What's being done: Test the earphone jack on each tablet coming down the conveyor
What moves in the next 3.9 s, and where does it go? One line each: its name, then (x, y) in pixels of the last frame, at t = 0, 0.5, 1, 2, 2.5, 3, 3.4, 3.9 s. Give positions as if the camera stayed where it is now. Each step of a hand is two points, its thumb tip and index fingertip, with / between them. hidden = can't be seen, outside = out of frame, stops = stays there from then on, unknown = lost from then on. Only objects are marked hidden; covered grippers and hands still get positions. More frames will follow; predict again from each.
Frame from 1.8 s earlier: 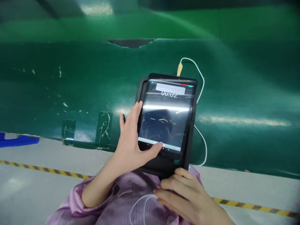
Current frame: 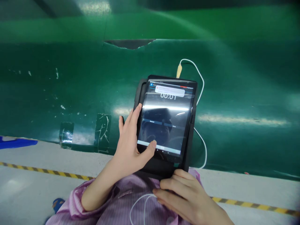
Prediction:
white earphone cable with yellow plug: (203, 83) (203, 83) (196, 92) (193, 74) (187, 54) (184, 57) (183, 57) (182, 60)
left hand: (155, 138)/(141, 106) (153, 138)/(140, 106) (166, 162)/(146, 107) (163, 159)/(147, 108) (164, 159)/(147, 107) stops
right hand: (163, 193)/(156, 191) (200, 150)/(188, 151) (166, 67)/(178, 76) (202, 29)/(199, 41) (177, 58)/(181, 62) (174, 61)/(178, 63) (173, 67)/(178, 70) (170, 69)/(175, 72)

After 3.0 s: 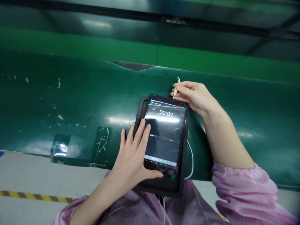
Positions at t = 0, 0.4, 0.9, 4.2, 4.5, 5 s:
white earphone cable with yellow plug: (179, 84) (178, 84) (177, 87) (186, 97) stops
left hand: (160, 171)/(150, 123) (160, 170)/(149, 123) (160, 171)/(148, 122) (150, 150)/(149, 123) (150, 149)/(148, 123) (155, 151)/(147, 121)
right hand: (171, 86)/(174, 87) (170, 90)/(173, 92) (167, 91)/(171, 93) unknown

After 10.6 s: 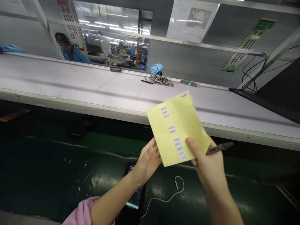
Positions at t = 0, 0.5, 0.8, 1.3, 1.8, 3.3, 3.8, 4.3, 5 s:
black tablet in black tray: (133, 196) (133, 196) (133, 196) (133, 196) (133, 196) (133, 196) (125, 177) (120, 178) (117, 166)
yellow sheet of labels: (178, 129) (160, 168) (157, 178) (163, 172) (163, 169) hidden (182, 105) stops
black pen: (218, 148) (209, 206) (207, 220) (208, 214) (208, 212) hidden (189, 200) stops
left hand: (155, 145)/(167, 136) (150, 169)/(159, 164) (146, 179)/(156, 172) (148, 184)/(156, 175) (154, 203)/(158, 184) (116, 192)/(115, 191) (122, 191)/(120, 188) (111, 191)/(108, 188) (103, 149)/(101, 150)
right hand: (187, 138)/(188, 138) (180, 184)/(178, 181) (177, 194)/(176, 193) (180, 191)/(178, 190) (180, 188)/(179, 187) unknown

